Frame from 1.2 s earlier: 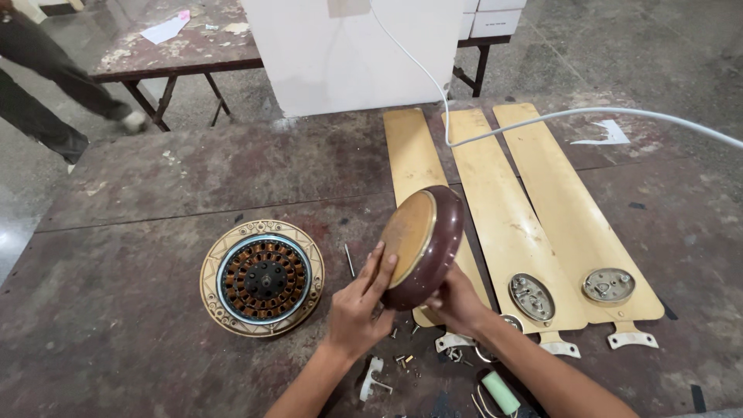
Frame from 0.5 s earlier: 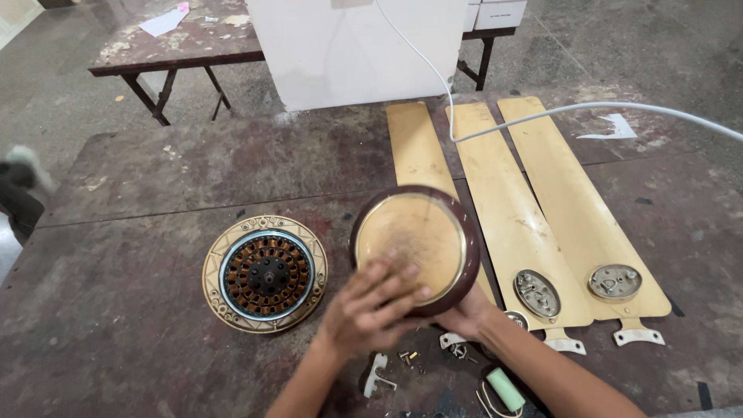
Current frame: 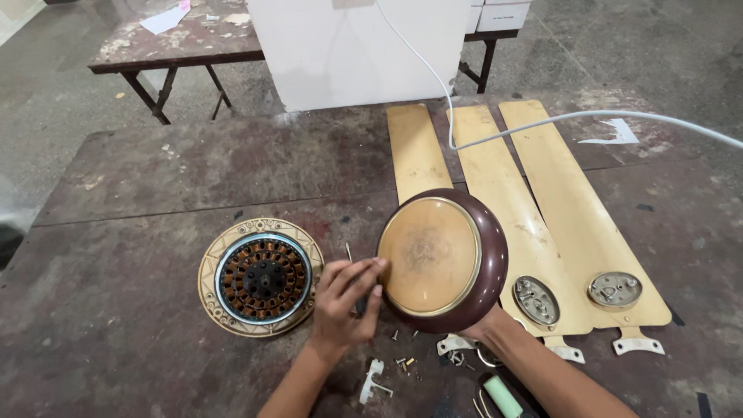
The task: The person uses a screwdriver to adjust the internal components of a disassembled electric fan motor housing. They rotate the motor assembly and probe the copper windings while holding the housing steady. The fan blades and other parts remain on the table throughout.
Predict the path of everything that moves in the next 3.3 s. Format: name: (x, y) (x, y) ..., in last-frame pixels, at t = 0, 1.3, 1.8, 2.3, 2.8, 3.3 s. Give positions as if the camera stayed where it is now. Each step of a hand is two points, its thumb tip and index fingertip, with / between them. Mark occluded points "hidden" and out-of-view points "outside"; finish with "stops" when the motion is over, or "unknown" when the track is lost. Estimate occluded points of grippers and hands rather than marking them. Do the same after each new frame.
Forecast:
maroon and tan fan motor cover: (441, 260) (458, 258) (445, 259) (445, 254) (443, 256) (436, 259)
left hand: (373, 285)/(377, 262) (341, 255)/(338, 239) (366, 267)/(364, 244) (367, 270)/(368, 244) (365, 269)/(367, 246) (371, 305)/(378, 255)
right hand: (453, 262)/(420, 262) (462, 270)/(433, 270) (470, 254)/(431, 261) (479, 243)/(464, 281) (472, 241)/(472, 282) (469, 239)/(465, 282)

